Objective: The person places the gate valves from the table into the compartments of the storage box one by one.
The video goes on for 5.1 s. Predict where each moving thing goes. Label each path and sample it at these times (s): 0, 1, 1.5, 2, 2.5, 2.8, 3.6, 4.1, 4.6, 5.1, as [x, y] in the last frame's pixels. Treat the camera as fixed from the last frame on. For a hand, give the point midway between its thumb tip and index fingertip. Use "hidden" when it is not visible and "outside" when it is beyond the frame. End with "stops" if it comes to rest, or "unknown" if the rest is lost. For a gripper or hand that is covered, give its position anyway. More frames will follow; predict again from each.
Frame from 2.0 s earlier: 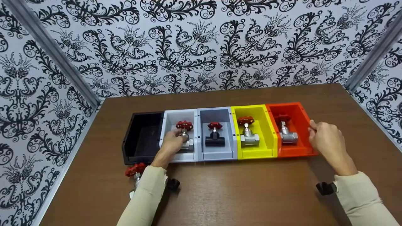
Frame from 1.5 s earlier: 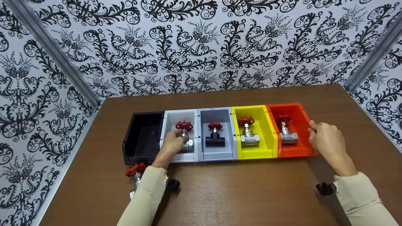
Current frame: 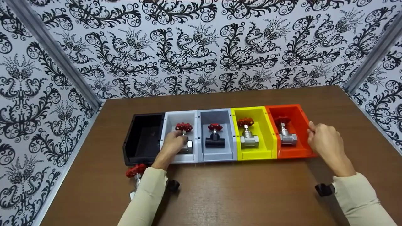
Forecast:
left hand: [186, 135] [185, 136] [183, 139] [174, 141] [167, 147] [163, 148] [152, 156] [144, 162] [140, 167] [135, 171]

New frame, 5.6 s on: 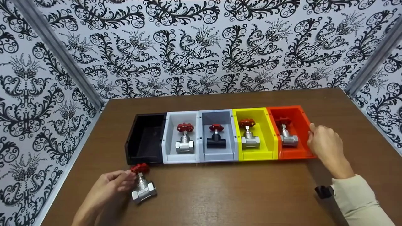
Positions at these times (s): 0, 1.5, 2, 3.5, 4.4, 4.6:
left hand: [133, 175] [141, 179] stops

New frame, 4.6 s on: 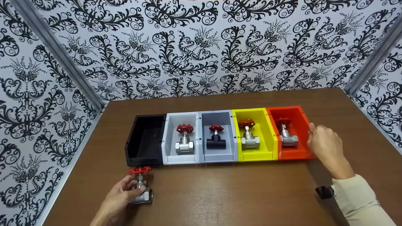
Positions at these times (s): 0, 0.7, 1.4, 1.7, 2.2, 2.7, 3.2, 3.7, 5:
silver gate valve with red handwheel: [141, 185] [140, 185] [137, 185] [136, 185] [132, 185] [131, 185] [130, 183] [127, 181] [130, 169]
left hand: [144, 182] [144, 182] [144, 182] [141, 182] [138, 182] [136, 182] [135, 181] [131, 179] [134, 167]

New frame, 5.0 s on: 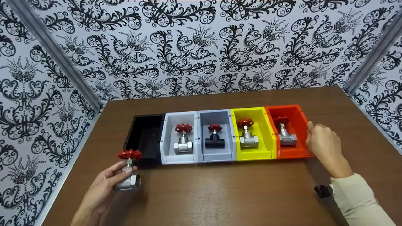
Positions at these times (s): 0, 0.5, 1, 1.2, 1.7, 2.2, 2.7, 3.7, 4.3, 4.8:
silver gate valve with red handwheel: [128, 169] [132, 165] [134, 163] [135, 161] [137, 157] [139, 155] [141, 152] [142, 149] [143, 147] [144, 145]
left hand: [133, 167] [135, 164] [137, 161] [137, 160] [142, 156] [143, 153] [145, 150] [144, 146] [145, 144] [146, 142]

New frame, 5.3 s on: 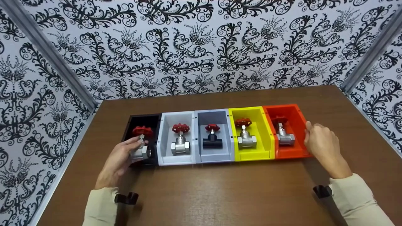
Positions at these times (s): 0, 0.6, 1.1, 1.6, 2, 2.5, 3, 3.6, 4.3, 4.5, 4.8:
left hand: [143, 140] [143, 139] [145, 136] [146, 135] [147, 134] [149, 134] [149, 135] stops

